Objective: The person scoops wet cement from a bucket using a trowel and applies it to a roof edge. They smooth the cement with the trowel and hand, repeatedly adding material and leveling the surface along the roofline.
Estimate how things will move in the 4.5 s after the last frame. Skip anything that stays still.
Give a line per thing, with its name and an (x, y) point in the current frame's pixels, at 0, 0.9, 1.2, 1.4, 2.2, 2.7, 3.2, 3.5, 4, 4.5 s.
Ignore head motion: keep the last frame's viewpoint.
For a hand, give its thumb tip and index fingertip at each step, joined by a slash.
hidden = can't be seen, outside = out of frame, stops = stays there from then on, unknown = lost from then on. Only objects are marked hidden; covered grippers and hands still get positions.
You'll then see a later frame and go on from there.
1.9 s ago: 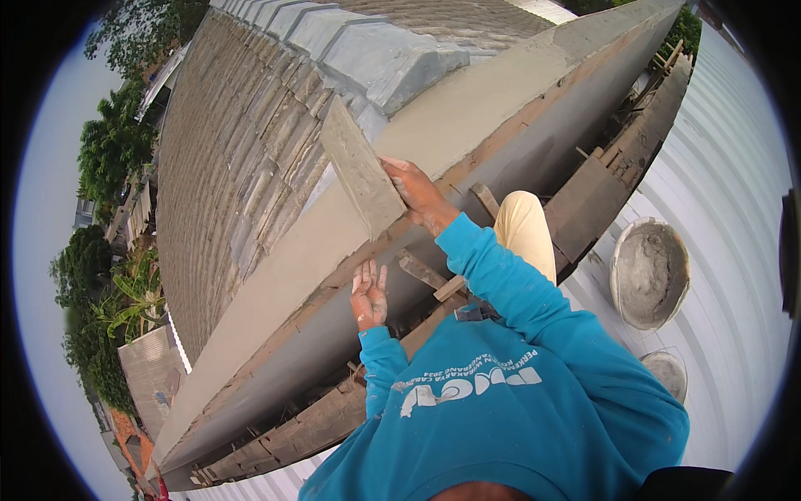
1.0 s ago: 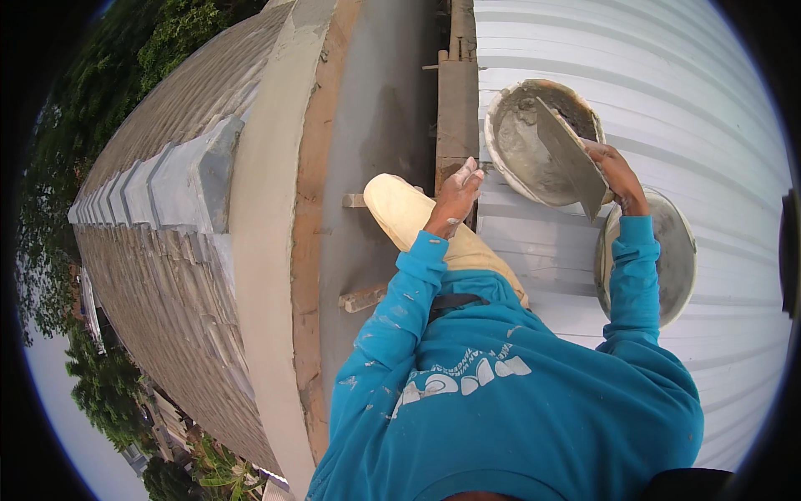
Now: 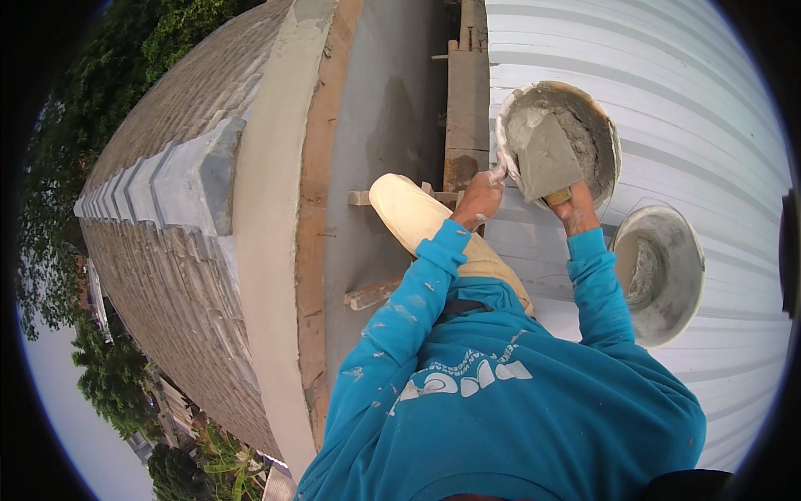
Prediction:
wooden-handled plastering trowel: (549, 160) (584, 160) (580, 147) (514, 130) (289, 388) (307, 388) (320, 369) (277, 305) (278, 153) (268, 160)
left hand: (501, 185)/(505, 156) (449, 192)/(439, 167) (372, 265)/(364, 250) (349, 312)/(345, 302) (326, 394)/(322, 391) (334, 398)/(323, 395) (340, 400)/(325, 396) (344, 405)/(336, 401) (444, 443)/(444, 458) (467, 421)/(464, 437)
right hand: (563, 156)/(550, 150) (593, 177)/(578, 162) (590, 162)/(576, 157) (530, 140)/(507, 136) (292, 379)/(270, 378) (320, 373)/(296, 384) (323, 354)/(298, 359) (276, 307)/(263, 289) (309, 158)/(305, 148) (297, 155)/(291, 148)

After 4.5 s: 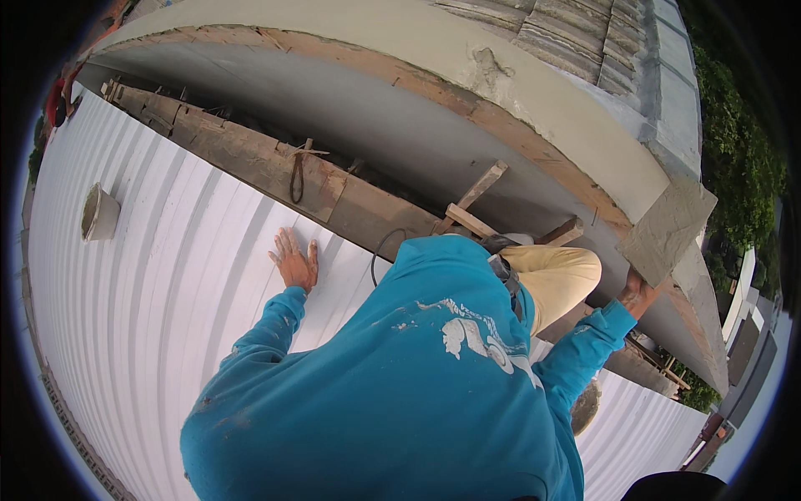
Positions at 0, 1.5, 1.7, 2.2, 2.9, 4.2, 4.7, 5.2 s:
wooden-handled plastering trowel: (667, 230) (620, 169) (624, 170) (627, 170) (641, 150) (638, 171) (624, 156) (538, 156)
left hand: (310, 243)/(284, 230) (336, 270)/(307, 241) unknown
right hand: (659, 256)/(660, 248) (618, 175)/(639, 163) (619, 173)/(639, 165) (622, 170)/(644, 165) (640, 177)/(646, 179) (636, 170)/(654, 161) (621, 158)/(639, 162) (549, 161)/(574, 156)

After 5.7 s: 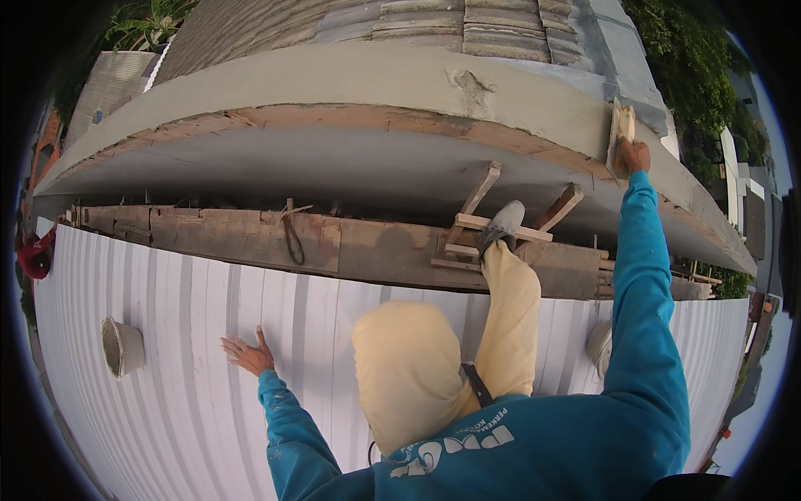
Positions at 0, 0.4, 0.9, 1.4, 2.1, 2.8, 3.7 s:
wooden-handled plastering trowel: (621, 138) (524, 93) (427, 66) (278, 77) (571, 116) (304, 66) (325, 66)
left hand: (259, 330)/(227, 336) (251, 331)/(211, 329) (248, 328)/(209, 320) stops
right hand: (615, 134)/(628, 140) (521, 92)/(541, 96) (418, 67)/(448, 70) (276, 75)/(294, 69) (561, 111)/(580, 119) (295, 63)/(326, 60) (319, 69)/(340, 58)

